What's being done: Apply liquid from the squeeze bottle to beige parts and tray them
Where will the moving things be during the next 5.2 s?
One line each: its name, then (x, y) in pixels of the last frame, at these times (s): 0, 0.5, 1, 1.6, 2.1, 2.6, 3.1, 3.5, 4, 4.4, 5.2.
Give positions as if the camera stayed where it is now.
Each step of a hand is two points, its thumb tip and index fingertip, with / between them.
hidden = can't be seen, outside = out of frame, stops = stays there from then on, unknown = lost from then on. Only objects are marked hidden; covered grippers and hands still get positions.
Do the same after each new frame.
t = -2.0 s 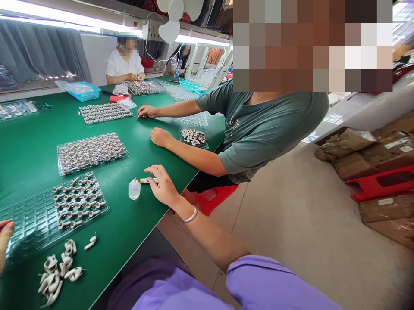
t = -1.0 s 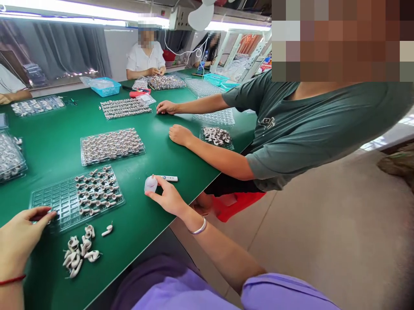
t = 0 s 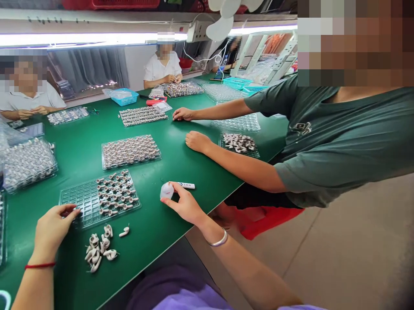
translucent squeeze bottle: (167, 192) (167, 193) (166, 192) (166, 194) (165, 192) (167, 193) (169, 196) (152, 228) (148, 240) (151, 252) (154, 266)
beige earbud shell: (124, 232) (124, 232) (124, 232) (124, 232) (124, 232) (124, 232) (128, 232) (137, 245) (134, 259) (135, 269) (138, 281)
left hand: (77, 208)/(75, 209) (78, 210)/(76, 209) (76, 208)/(75, 209) (100, 183)/(86, 168) (96, 239)/(94, 236) (101, 237)/(98, 236) (130, 233)/(127, 234) (135, 253)/(137, 253) (129, 270)/(134, 256) (137, 278)/(142, 269) (140, 284)/(144, 295)
right hand: (162, 199)/(163, 188) (162, 200)/(163, 188) (161, 199)/(163, 188) (162, 200)/(163, 190) (162, 199)/(163, 188) (163, 200)/(164, 190) (165, 202)/(167, 193) (143, 244)/(144, 230) (134, 262)/(139, 243) (139, 272)/(141, 250) (145, 292)/(141, 260)

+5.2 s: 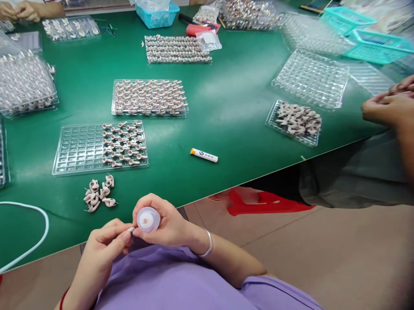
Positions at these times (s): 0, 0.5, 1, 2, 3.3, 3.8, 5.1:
translucent squeeze bottle: (148, 220) (139, 223) (142, 229) (142, 232) (142, 242) (136, 247) (135, 244)
beige earbud shell: (131, 231) (105, 233) (107, 232) (107, 231) (122, 242) (125, 236) (125, 233)
left hand: (131, 232)/(134, 240) (106, 237)/(109, 234) (108, 235)/(111, 234) (110, 234)/(112, 234) (125, 245)/(129, 246) (129, 237)/(132, 239) (128, 239)/(131, 234)
right hand: (136, 239)/(137, 213) (134, 242)/(134, 217) (137, 247)/(134, 221) (138, 246)/(133, 222) (141, 241)/(136, 226) (140, 238)/(134, 237) (138, 238)/(134, 232)

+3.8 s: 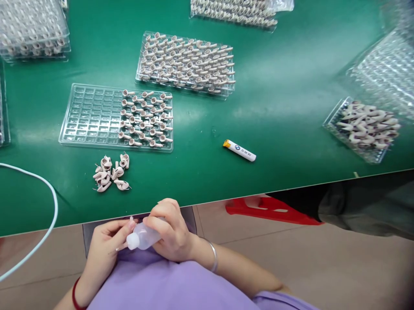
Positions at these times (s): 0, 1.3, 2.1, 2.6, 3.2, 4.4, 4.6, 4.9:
translucent squeeze bottle: (144, 235) (145, 233) (197, 180) (194, 182) (192, 183) (169, 200) (161, 208) (157, 212)
beige earbud shell: (132, 220) (132, 218) (126, 136) (110, 91) (117, 96) stops
beige earbud shell: hidden hidden hidden hidden hidden (126, 203) (131, 216) (138, 224)
left hand: (135, 222)/(136, 223) (135, 224)/(137, 219) (127, 138)/(124, 137) (108, 94)/(111, 93) (129, 147)/(117, 151) (118, 210)/(127, 204) (123, 220)/(130, 215) (129, 228)/(139, 223)
right hand: (150, 226)/(143, 225) (147, 225)/(145, 220) (178, 185)/(186, 176) (175, 185)/(184, 176) (172, 186)/(182, 175) (159, 213)/(164, 188) (150, 224)/(155, 196) (143, 232)/(147, 203)

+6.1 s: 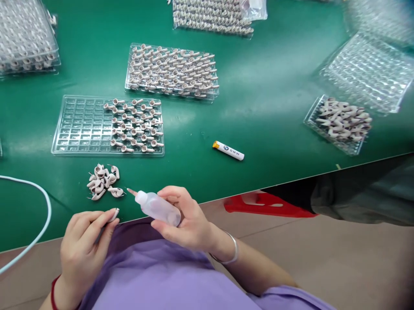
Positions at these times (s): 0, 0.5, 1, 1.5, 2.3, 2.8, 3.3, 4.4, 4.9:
translucent squeeze bottle: (159, 208) (159, 223) (157, 223) (157, 222) (136, 250) (137, 248) (137, 245) (162, 170) (175, 172)
beige earbud shell: (115, 214) (114, 212) (115, 212) (115, 212) (123, 230) (125, 228) (125, 228) (96, 139) (111, 114)
left hand: (110, 219)/(117, 211) (111, 218)/(117, 209) (112, 218)/(117, 209) (112, 218)/(116, 209) (126, 233)/(130, 230) (128, 232)/(134, 230) (133, 229)/(134, 229) (93, 140)/(100, 140) (105, 117)/(113, 117)
right hand: (155, 223)/(159, 196) (154, 236)/(150, 210) (152, 234)/(148, 210) (152, 234)/(148, 210) (137, 234)/(132, 233) (138, 232)/(134, 233) (141, 230)/(134, 231) (158, 173)/(157, 167) (168, 174)/(168, 167)

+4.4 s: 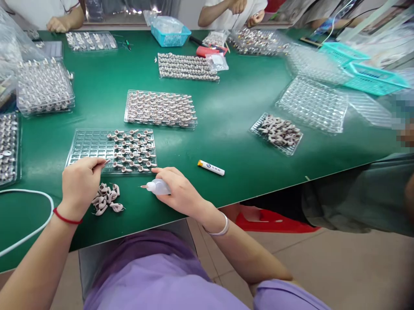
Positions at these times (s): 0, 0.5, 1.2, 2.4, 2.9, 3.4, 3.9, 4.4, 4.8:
translucent squeeze bottle: (159, 187) (170, 188) (174, 192) hidden hidden (163, 227) (149, 226) (143, 234) (143, 235)
beige earbud shell: (105, 162) (118, 142) (119, 154) stops
beige earbud shell: hidden hidden hidden (88, 198) (82, 206) (110, 242) (118, 238) (127, 247) (129, 249)
half-filled clear plastic tray: (113, 152) (121, 155) (122, 160) stops
left hand: (102, 162)/(107, 162) (112, 144)/(118, 144) (108, 188)/(104, 193) (87, 202)/(90, 199) (81, 209)/(87, 204) (111, 246)/(116, 239) (121, 243)/(123, 240) (128, 248)/(126, 267) (129, 249)/(127, 269)
right hand: (156, 190)/(155, 184) (164, 190)/(164, 184) (166, 194)/(167, 189) unknown

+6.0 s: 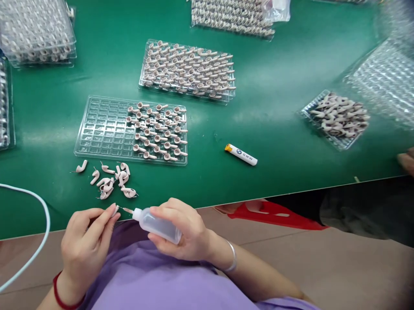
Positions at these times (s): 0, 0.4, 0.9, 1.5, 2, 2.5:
translucent squeeze bottle: (158, 225) (158, 225) (158, 225) (143, 244) (141, 241) (139, 242)
beige earbud shell: (116, 209) (116, 209) (116, 209) (129, 227) (130, 224) (131, 224)
left hand: (110, 216)/(115, 205) (111, 216)/(116, 205) (112, 216)/(117, 204) (134, 235)/(136, 232) (134, 230)/(136, 231) (137, 230)/(137, 226)
right hand: (152, 235)/(149, 213) (152, 234)/(149, 213) (152, 233)/(148, 214) (147, 236)/(138, 229) (145, 232)/(138, 228) (145, 230)/(138, 228)

